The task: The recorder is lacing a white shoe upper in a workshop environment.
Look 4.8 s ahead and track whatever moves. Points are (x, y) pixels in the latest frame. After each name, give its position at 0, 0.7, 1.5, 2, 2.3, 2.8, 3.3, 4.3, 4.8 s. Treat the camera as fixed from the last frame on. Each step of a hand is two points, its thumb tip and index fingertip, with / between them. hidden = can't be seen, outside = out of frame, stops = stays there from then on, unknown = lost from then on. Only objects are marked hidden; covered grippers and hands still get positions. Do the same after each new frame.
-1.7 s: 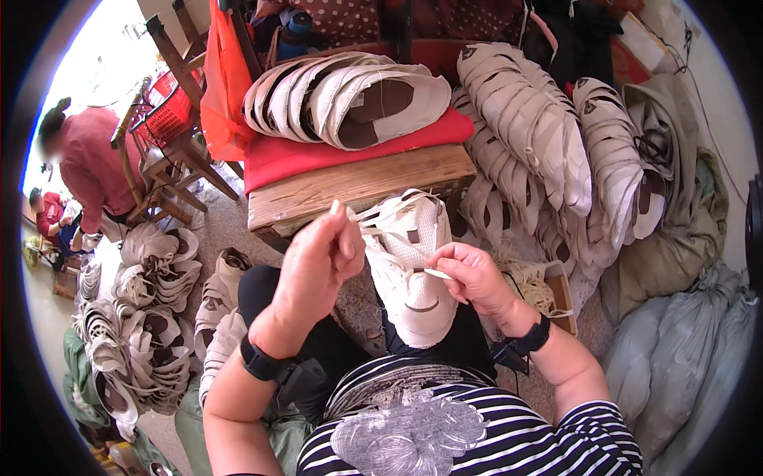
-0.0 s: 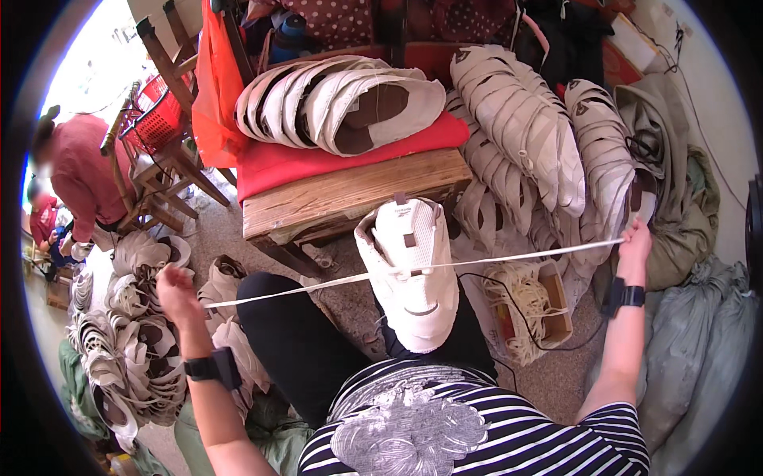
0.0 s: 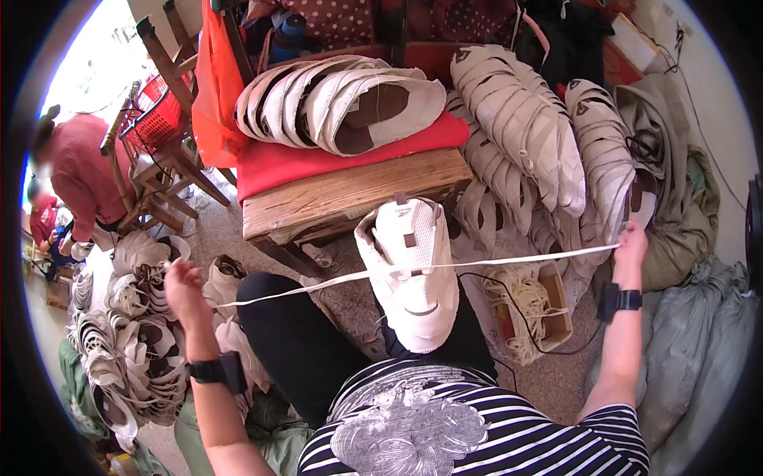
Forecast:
white shoe upper: (411, 274) (411, 273) (413, 273) (414, 273) (418, 272) (413, 274) (417, 277) (417, 277) (430, 299)
white shoelace: (411, 269) (418, 271) (415, 277) (417, 274) (416, 274) (409, 273) (408, 275) (415, 267) (395, 212)
left hand: (173, 263)/(182, 257) (390, 279)/(393, 294) (384, 278)/(387, 290) (396, 279)/(384, 290) (386, 273)/(381, 255) (393, 267)/(379, 266) (404, 218)/(392, 236) (391, 177)/(382, 253) (423, 197)/(410, 286)
right hand: (628, 216)/(625, 214) (444, 263)/(448, 262) (444, 262)/(448, 257) (446, 258)/(428, 244) (446, 261)/(434, 246) (424, 258)/(435, 251) (414, 240)/(424, 246) (451, 258)/(446, 244) (433, 261)/(444, 258)

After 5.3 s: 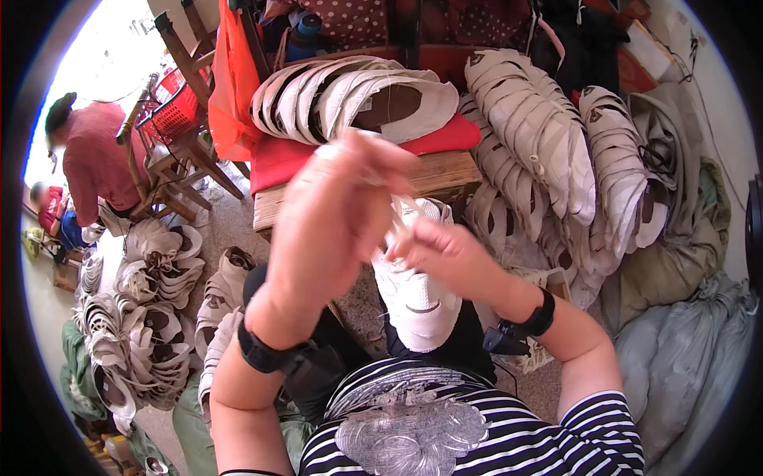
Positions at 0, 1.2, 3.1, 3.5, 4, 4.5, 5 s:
white shoelace: (399, 238) (418, 258) (417, 265) (419, 266) (415, 261) (418, 261) (423, 263)
left hand: (332, 143)/(390, 170) (244, 242)/(259, 236) (387, 255)/(380, 243) (390, 267)/(381, 261) (405, 211)/(415, 225) (397, 253)/(389, 244) (403, 258)/(398, 244)
right hand: (407, 245)/(395, 245) (586, 202)/(582, 189) (446, 243)/(437, 229) (449, 259)/(447, 244) (411, 223)/(417, 226) (434, 228)/(420, 218) (434, 231)/(431, 224)

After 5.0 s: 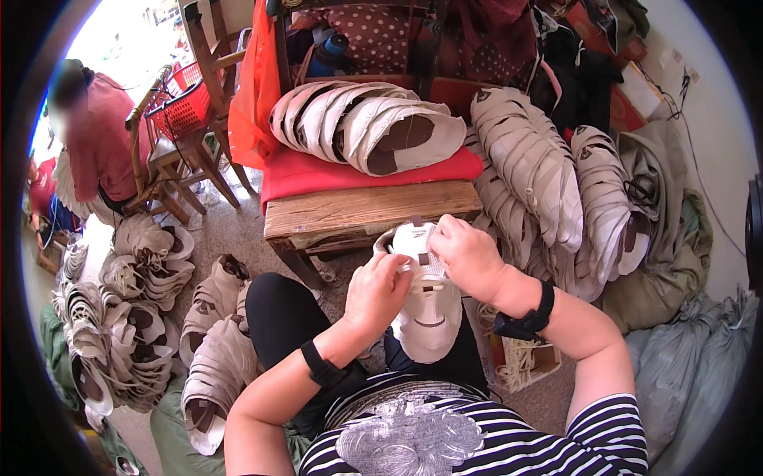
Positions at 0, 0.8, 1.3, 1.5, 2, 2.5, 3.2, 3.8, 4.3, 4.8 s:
white shoelace: (428, 281) (426, 287) (417, 279) (399, 272) (399, 239) (371, 219) (372, 218) (372, 216) (372, 220) (435, 277)
left hand: (409, 276)/(405, 262) (410, 274)/(402, 262) (400, 262)/(397, 255) (380, 252)/(378, 248) (404, 270)/(400, 266) (404, 265)/(402, 261) (406, 270)/(403, 268) (412, 267)/(409, 260) (411, 267)/(410, 264) (407, 292)/(398, 282)
right hand: (440, 251)/(438, 244) (428, 258)/(428, 244) (422, 259)/(421, 249) (410, 255)/(408, 247) (367, 170)/(366, 160) (439, 272)/(443, 262) (438, 269)/(443, 258) (439, 267)/(445, 253) (437, 263)/(442, 252) (463, 219)/(460, 222)

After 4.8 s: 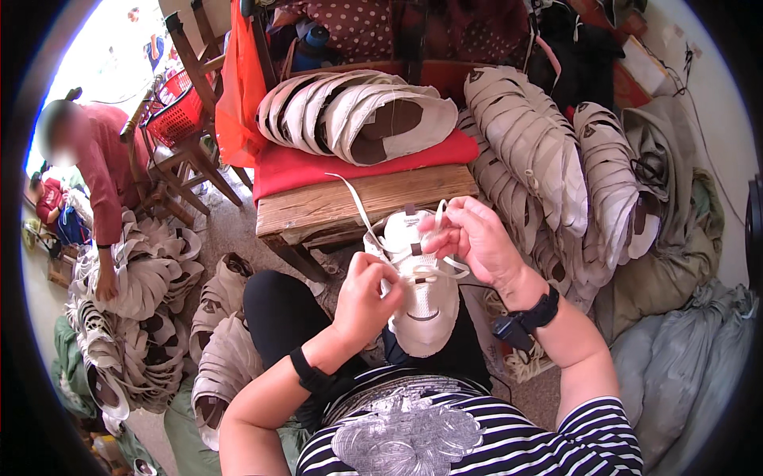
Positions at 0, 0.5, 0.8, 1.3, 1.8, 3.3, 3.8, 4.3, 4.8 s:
white shoelace: (429, 268) (434, 249) (429, 254) (416, 262) (401, 259) (409, 272) (412, 263) stops
left hand: (402, 284)/(392, 274) (391, 256)/(393, 253) (377, 249)/(375, 239) (373, 254)/(371, 245) (309, 257)/(314, 247) (382, 263)/(379, 259) (349, 241)/(344, 263) (383, 248)/(384, 230) (369, 260)/(357, 265)
right hand: (456, 207)/(453, 210) (621, 158)/(618, 156) (505, 211)/(504, 197) (453, 265)/(458, 259) (437, 257)/(435, 243) (431, 289)/(440, 283) (439, 259)/(442, 254) (432, 260)/(439, 251) (425, 248)/(437, 248)

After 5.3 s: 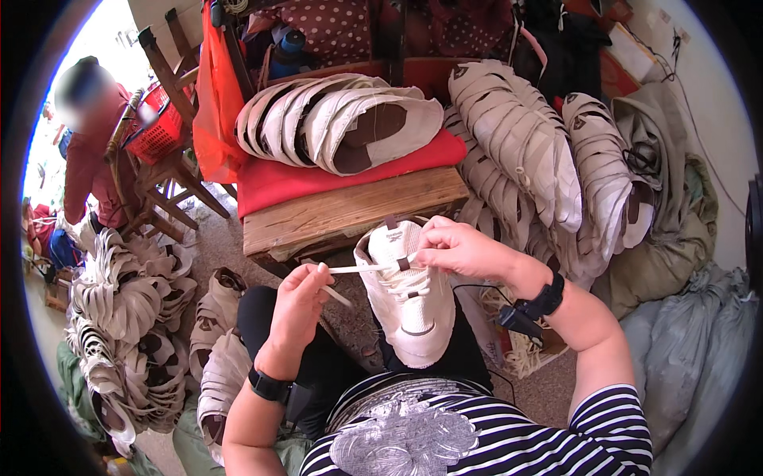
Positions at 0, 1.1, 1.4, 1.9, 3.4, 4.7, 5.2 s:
white shoelace: (397, 270) (417, 271) (401, 273) (411, 277) (418, 273) (405, 267) (408, 273)
left hand: (322, 266)/(326, 277) (209, 285)/(211, 279) (297, 269)/(299, 261) (365, 275)/(366, 281) (392, 254)/(388, 256) (306, 240)/(318, 250) (338, 258)/(352, 267)
right hand: (420, 258)/(427, 260) (568, 261)/(565, 257) (493, 251)/(490, 248) (436, 253)/(436, 249) (432, 246)/(440, 250) (468, 213)/(465, 209) (441, 243)/(441, 241)

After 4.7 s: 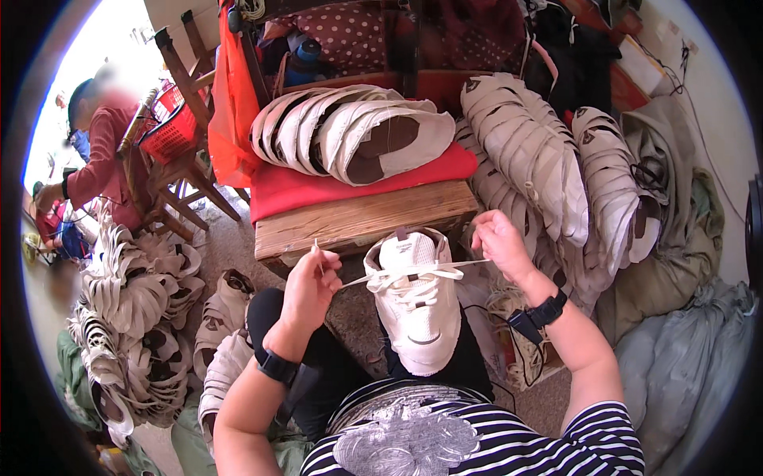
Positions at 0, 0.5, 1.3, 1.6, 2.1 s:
left hand: (316, 247)/(328, 258) (347, 267)/(360, 276) (369, 273)/(361, 265) (373, 283)/(374, 270) (387, 267)/(381, 265)
right hand: (476, 226)/(473, 223) (448, 255)/(449, 254) (452, 257)/(440, 245) (439, 259)/(445, 258) (424, 242)/(428, 241)

